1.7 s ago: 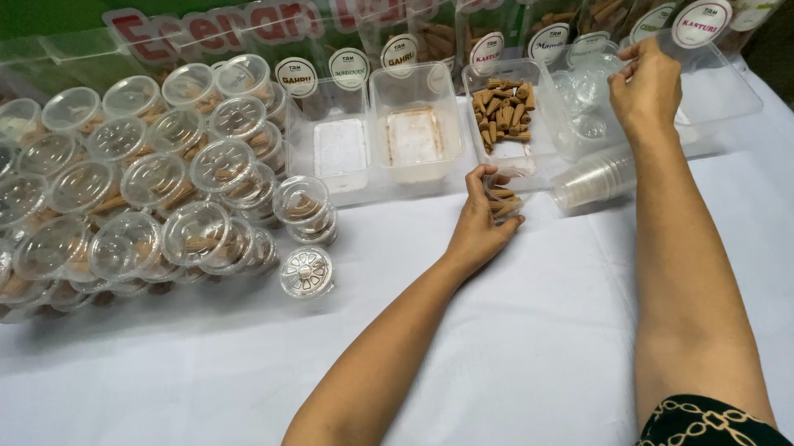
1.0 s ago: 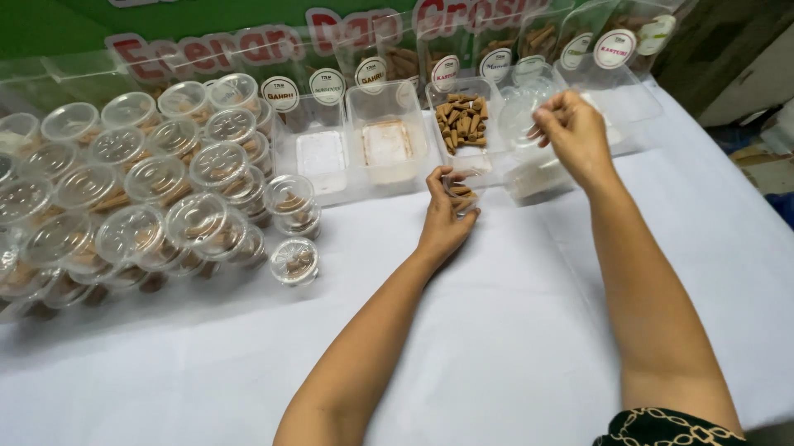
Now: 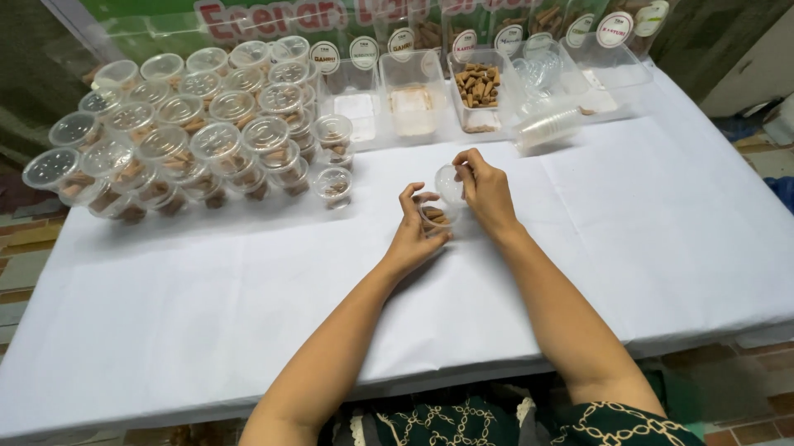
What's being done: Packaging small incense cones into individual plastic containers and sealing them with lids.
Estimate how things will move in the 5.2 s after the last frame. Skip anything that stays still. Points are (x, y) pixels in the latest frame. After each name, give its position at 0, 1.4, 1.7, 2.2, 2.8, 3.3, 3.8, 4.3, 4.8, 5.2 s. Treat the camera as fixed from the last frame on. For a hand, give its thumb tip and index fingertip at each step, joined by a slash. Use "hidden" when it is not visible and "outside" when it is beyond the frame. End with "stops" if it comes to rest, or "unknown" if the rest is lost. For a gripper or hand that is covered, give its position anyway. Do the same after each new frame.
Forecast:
small clear plastic cup: (434, 218) (432, 214) (434, 214) (434, 212) (417, 200) (418, 199) (423, 194) (426, 199) (423, 200) (422, 194)
clear round plastic lid: (450, 183) (468, 205) (464, 207) (447, 184) (417, 187) (420, 187) (423, 187) (426, 195) (423, 194) (422, 188)
clear round plastic lid: (450, 183) (469, 207) (464, 209) (476, 198) (492, 182) stops
left hand: (449, 237)/(425, 189) (445, 230)/(424, 191) (447, 233)/(426, 195) (449, 227)/(423, 188) (436, 212)/(404, 171) (438, 209)/(412, 179) (425, 200)/(412, 190) (415, 202)/(414, 185) (404, 194)/(409, 173) (410, 194)/(402, 175)
right hand: (462, 167)/(458, 165) (472, 197)/(458, 186) (467, 191)/(464, 184) (456, 174)/(456, 168) (430, 202)/(422, 189) (434, 198)/(425, 191) (445, 176)/(444, 168) (435, 181)/(426, 168) (435, 186)/(426, 169) (437, 180)/(428, 163)

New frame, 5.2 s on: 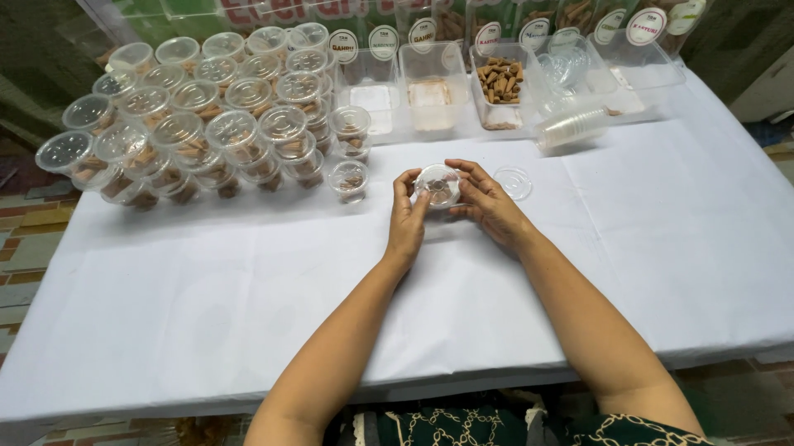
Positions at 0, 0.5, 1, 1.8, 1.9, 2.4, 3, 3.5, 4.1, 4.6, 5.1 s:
small clear plastic cup: (438, 192) (438, 204) (436, 204) (439, 191) (439, 192) (441, 197) (436, 192) (428, 181) (352, 163) (348, 166) (344, 165)
clear round plastic lid: (438, 186) (438, 200) (436, 199) (439, 186) (439, 187) (441, 192) (436, 186) (427, 171) (350, 153) (346, 157) (343, 157)
left hand: (425, 192)/(418, 172) (419, 186)/(425, 177) (418, 187)/(427, 176) (432, 195)/(415, 181) (429, 194)/(418, 181) (425, 191)/(419, 181) (419, 189)/(407, 175) (399, 186)/(405, 176) (318, 186)/(334, 167) (316, 187)/(326, 170) (414, 203)/(404, 179)
right hand: (455, 179)/(445, 161) (454, 183)/(439, 174) (454, 186)/(446, 173) (461, 178)/(453, 165) (461, 178)/(452, 166) (460, 177)/(455, 171) (448, 197)/(455, 171) (440, 177)/(440, 167) (372, 154)/(365, 148) (379, 155)/(363, 153) (449, 150)/(443, 143)

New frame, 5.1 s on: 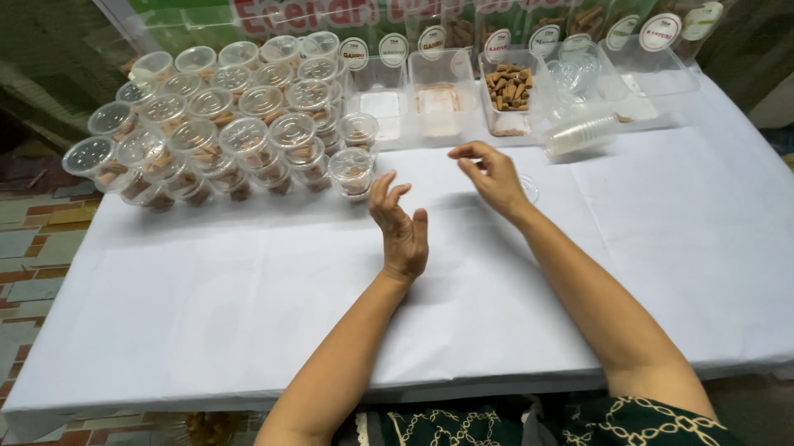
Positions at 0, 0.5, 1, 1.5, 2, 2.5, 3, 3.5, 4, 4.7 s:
small clear plastic cup: hidden hidden (562, 139) (516, 141) (490, 146) (496, 144) stops
stack of empty clear cups: (582, 136) (582, 136) (608, 128) (608, 121) (555, 84) stops
brown incense cone: hidden hidden hidden hidden hidden (502, 71) (499, 103) (491, 144) stops
left hand: (419, 211)/(409, 188) (532, 183)/(535, 160) (554, 157)/(565, 123) (516, 161)/(521, 125) (498, 162)/(486, 129) (505, 159)/(491, 129) stops
right hand: (456, 159)/(450, 151) (609, 131)/(608, 119) (585, 145)/(620, 111) (593, 141)/(630, 106) (544, 81)/(536, 71) (514, 84)/(509, 68) (500, 111)/(495, 106) (498, 152)/(488, 143) (536, 62)/(526, 64) (526, 60)/(517, 60)

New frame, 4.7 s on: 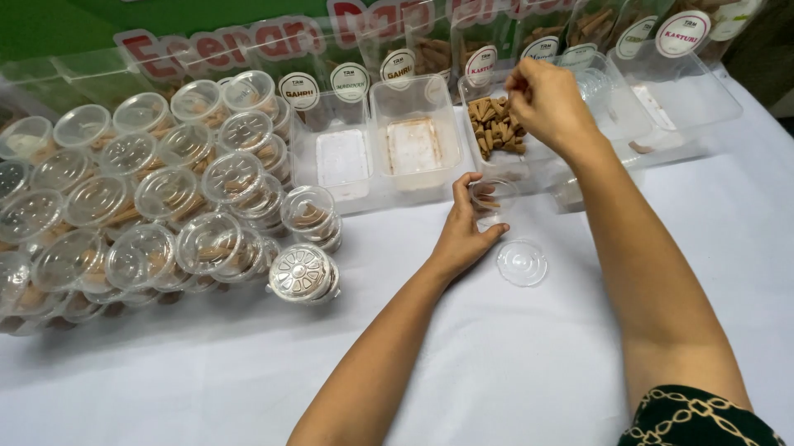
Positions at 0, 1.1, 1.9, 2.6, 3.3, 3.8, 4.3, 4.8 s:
brown incense cone: (511, 95) (518, 142) hidden hidden hidden hidden hidden hidden
brown incense cone: hidden hidden (496, 110) (484, 193) hidden hidden hidden hidden
brown incense cone: hidden hidden hidden hidden hidden (510, 106) (491, 180) hidden
right hand: (522, 93)/(511, 93) (521, 143)/(522, 139) (500, 112)/(506, 113) (488, 201)/(484, 200) (542, 102)/(527, 103) (526, 115)/(514, 110) (497, 182)/(490, 176) (535, 250)/(531, 225)

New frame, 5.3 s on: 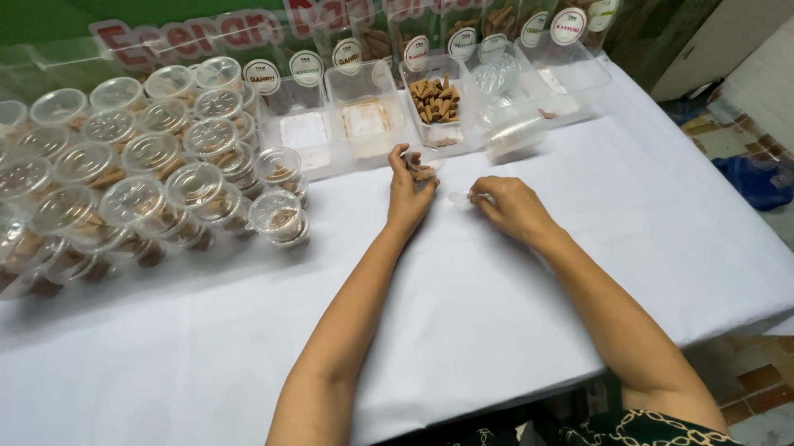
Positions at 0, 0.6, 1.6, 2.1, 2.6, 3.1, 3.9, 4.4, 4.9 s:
clear round plastic lid: (464, 198) (394, 228) (392, 226) (391, 223) (390, 228) (386, 229) (382, 222) stops
small clear plastic cup: (422, 168) (392, 237) (392, 233) (392, 232) (390, 235) (386, 236) (380, 228) stops
left hand: (436, 183)/(409, 147) (411, 252)/(381, 219) (390, 231)/(383, 211) (382, 229)/(381, 210) (371, 225)/(382, 209) (366, 226)/(374, 207) (361, 224)/(363, 210) stops
right hand: (478, 201)/(473, 198) (399, 227)/(395, 203) (404, 220)/(402, 197) (406, 220)/(408, 199) (405, 221)/(406, 197) (403, 226)/(402, 202) (407, 227)/(403, 207) (401, 238)/(397, 211) (401, 233)/(399, 210)

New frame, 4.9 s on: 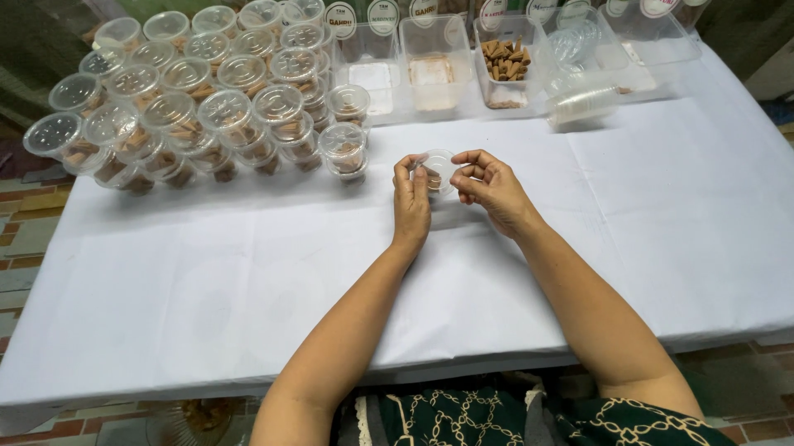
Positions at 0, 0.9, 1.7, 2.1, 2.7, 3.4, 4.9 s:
clear round plastic lid: (437, 171) (438, 175) (441, 173) (446, 180) (453, 185) (452, 188) (449, 175)
small clear plastic cup: (434, 177) (437, 182) (441, 178) (446, 185) (452, 190) (452, 194) (449, 180)
left hand: (418, 170)/(422, 160) (416, 166)/(430, 159) (423, 168)/(423, 157) (425, 168)/(434, 165) (431, 171)/(438, 160) (438, 173)/(445, 167) (431, 173)/(432, 152)
right hand: (453, 182)/(453, 161) (454, 173)/(452, 159) (458, 163)/(454, 148) (458, 166)/(455, 142) (465, 157)/(446, 156) (460, 163)/(453, 164) (470, 153)/(461, 142)

